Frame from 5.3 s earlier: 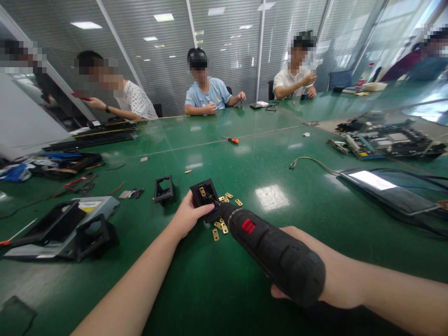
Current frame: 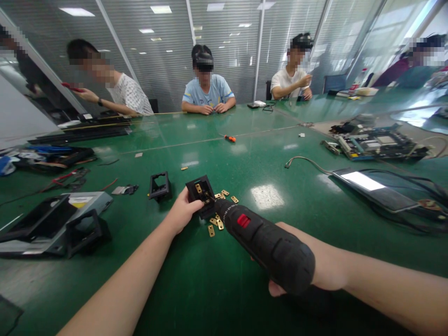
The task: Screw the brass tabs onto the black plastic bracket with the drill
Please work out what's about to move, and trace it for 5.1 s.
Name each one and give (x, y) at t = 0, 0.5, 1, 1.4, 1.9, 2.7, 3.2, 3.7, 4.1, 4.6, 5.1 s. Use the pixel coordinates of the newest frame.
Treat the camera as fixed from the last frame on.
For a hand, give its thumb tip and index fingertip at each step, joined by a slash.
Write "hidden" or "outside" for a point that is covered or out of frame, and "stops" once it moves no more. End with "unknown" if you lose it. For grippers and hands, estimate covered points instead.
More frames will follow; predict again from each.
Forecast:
black cordless drill: (263, 245) (265, 241) (268, 241) (267, 242) (266, 238) (268, 238) (263, 240) (253, 240) (246, 239) (243, 248) (245, 249)
right hand: (275, 320)/(266, 272) (279, 322)/(270, 272) (280, 318)/(270, 274) (286, 322)/(271, 273) (286, 324)/(273, 274) (278, 310)/(277, 273) (269, 300)/(258, 259) unknown

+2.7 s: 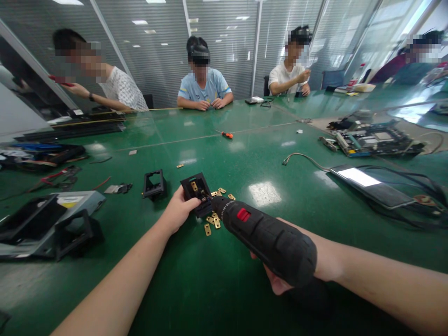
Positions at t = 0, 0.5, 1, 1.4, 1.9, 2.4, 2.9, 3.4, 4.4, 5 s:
black cordless drill: (264, 237) (259, 240) (250, 239) (242, 239) (238, 249) (240, 250) (237, 255) (234, 257) (238, 254) (255, 238)
right hand: (274, 313)/(273, 274) (265, 301)/(255, 259) unknown

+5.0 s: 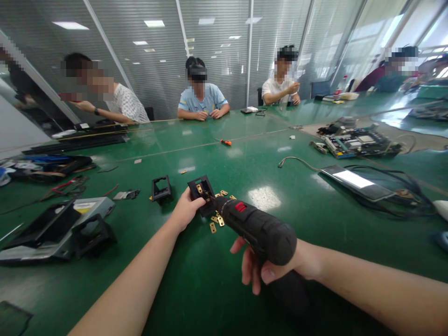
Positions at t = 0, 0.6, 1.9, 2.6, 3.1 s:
right hand: (263, 290)/(233, 252) (278, 302)/(238, 261) (277, 297)/(240, 259) stops

